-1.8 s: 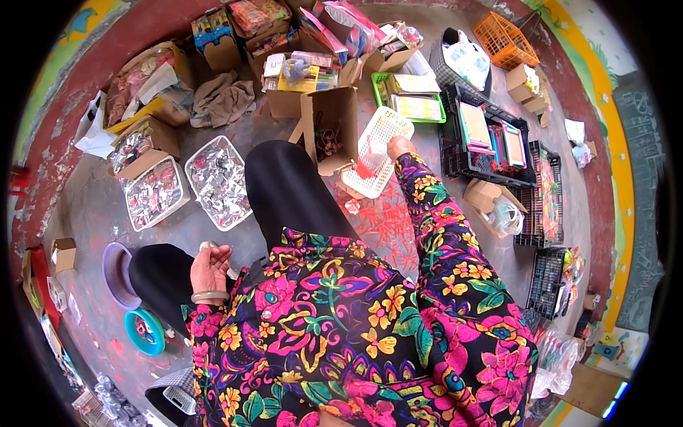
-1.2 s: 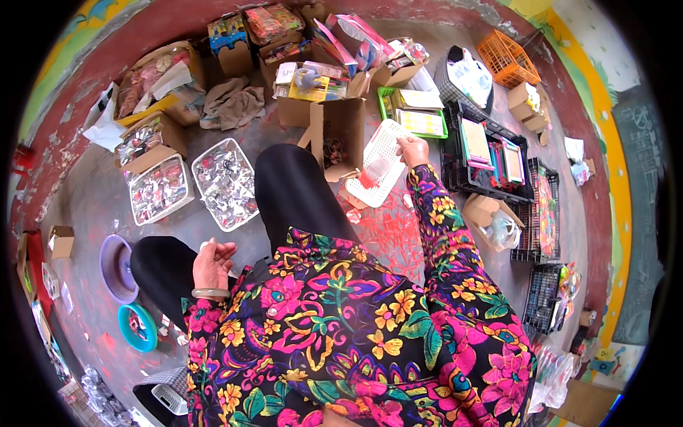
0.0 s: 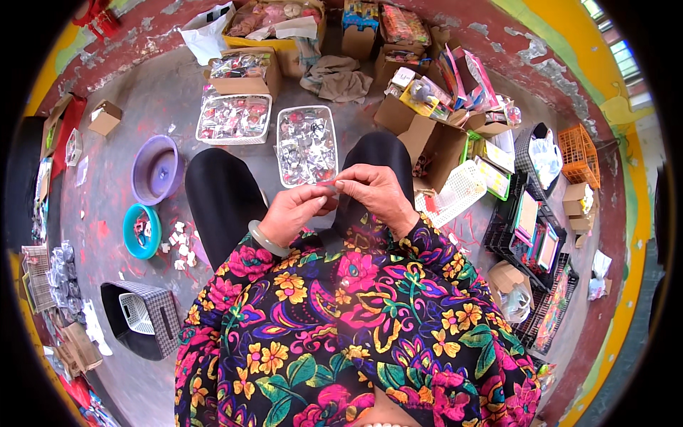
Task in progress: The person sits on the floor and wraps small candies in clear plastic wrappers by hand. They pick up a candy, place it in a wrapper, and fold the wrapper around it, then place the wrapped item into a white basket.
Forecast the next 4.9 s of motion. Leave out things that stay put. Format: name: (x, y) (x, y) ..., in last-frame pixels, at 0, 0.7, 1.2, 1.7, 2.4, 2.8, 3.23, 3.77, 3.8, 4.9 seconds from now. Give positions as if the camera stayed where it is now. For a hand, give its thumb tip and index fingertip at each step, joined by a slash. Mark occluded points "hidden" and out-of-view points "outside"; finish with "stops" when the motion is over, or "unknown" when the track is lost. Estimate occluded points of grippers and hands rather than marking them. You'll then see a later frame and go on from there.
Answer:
clear plastic wrapper with red strip: (327, 195) (324, 205) (312, 195) (317, 190) (283, 199) (281, 203) (284, 202) (285, 202) (285, 202) (299, 197)
left hand: (320, 199)/(332, 193) (313, 199)/(322, 194) (311, 199)/(315, 192) (306, 192)/(312, 186) (281, 187)/(287, 187) (281, 191)/(286, 192) (283, 191)/(289, 191) (283, 193)/(289, 193) (283, 193)/(288, 193) (299, 191)/(306, 190)
right hand: (341, 185)/(336, 183) (338, 197)/(329, 191) (328, 200)/(324, 192) (339, 195)/(338, 188) (436, 178)/(434, 173) (401, 181)/(402, 174) (418, 150)/(424, 141) (413, 152)/(416, 145) (412, 152)/(415, 145) (464, 155)/(460, 145)

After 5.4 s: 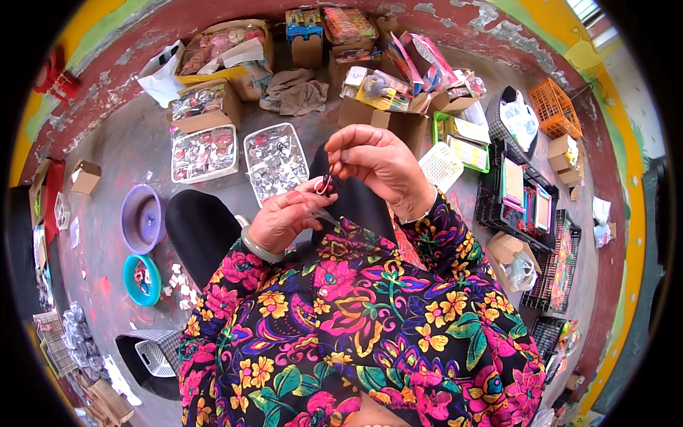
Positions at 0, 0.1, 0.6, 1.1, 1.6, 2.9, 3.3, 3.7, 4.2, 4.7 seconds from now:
clear plastic wrapper with red strip: (308, 207) (306, 208) (295, 220) (286, 214) (289, 206) (296, 209) (296, 209) (298, 205) stops
small red and dark trinket with loop: (324, 184) (323, 187) (317, 206) (319, 197) (321, 189) (304, 198) (304, 200) (302, 203) (300, 203) (301, 195)
left hand: (306, 203)/(324, 201) (302, 203)/(320, 200) (296, 219)/(313, 219) (281, 209)/(299, 203) (285, 203)/(300, 200) (312, 214)/(318, 200) (308, 212)/(314, 205) (314, 214)/(318, 199) (293, 195)/(309, 196) (287, 192)/(302, 190)
right hand: (346, 154)/(332, 145) (339, 158)/(324, 149) (319, 205)/(309, 194) (323, 182)/(317, 183) (333, 182)/(320, 174) (318, 190)/(312, 188) (317, 197)/(312, 195) (312, 200)/(311, 198) (311, 202)/(300, 196) (312, 195)/(302, 180)

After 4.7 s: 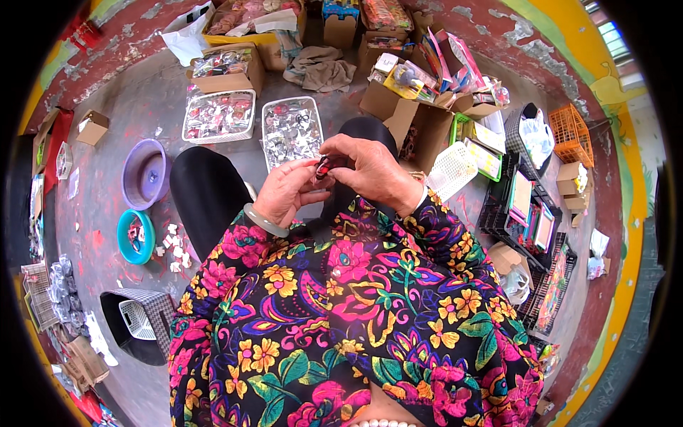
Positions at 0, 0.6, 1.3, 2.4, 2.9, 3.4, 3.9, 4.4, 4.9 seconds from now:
clear plastic wrapper with red strip: (317, 175) (315, 174) (318, 173) (298, 166) (308, 146) (307, 148) (314, 158) (320, 158) (308, 155)
small red and dark trinket with loop: (322, 169) (320, 169) (322, 171) (308, 180) (318, 159) (313, 161) (315, 172) stops
left hand: (307, 163)/(322, 164) (305, 162)/(321, 165) (308, 163)/(326, 156) (277, 143)/(297, 146) (284, 145)/(299, 145) (312, 172)/(314, 168) (315, 182)/(320, 176) (308, 165)/(315, 157) (291, 150)/(302, 150)
right hand: (334, 170)/(327, 153) (330, 174)/(322, 155) (325, 178)/(321, 153) (315, 173)/(318, 172) (329, 158)/(326, 156) (325, 161)/(320, 159) (324, 165)/(321, 162) (326, 170)/(323, 167) (327, 162)/(324, 161)

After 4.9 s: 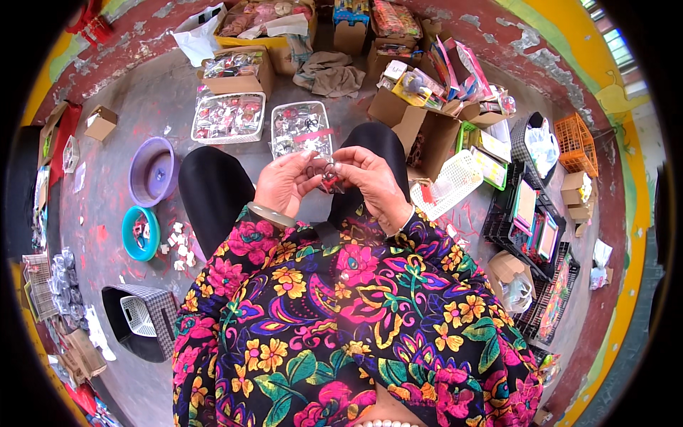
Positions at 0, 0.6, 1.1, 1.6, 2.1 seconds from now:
clear plastic wrapper with red strip: (319, 159) (318, 163) (318, 157) (315, 162) (326, 181)
left hand: (302, 153)/(313, 154) (298, 151)/(312, 150) (300, 149)/(312, 144) (305, 155)/(317, 153) (328, 174)/(339, 164)
right hand: (337, 167)/(334, 165) (340, 164)/(337, 165) (342, 166)/(337, 169) (353, 161)/(348, 153) (338, 169)/(334, 162)

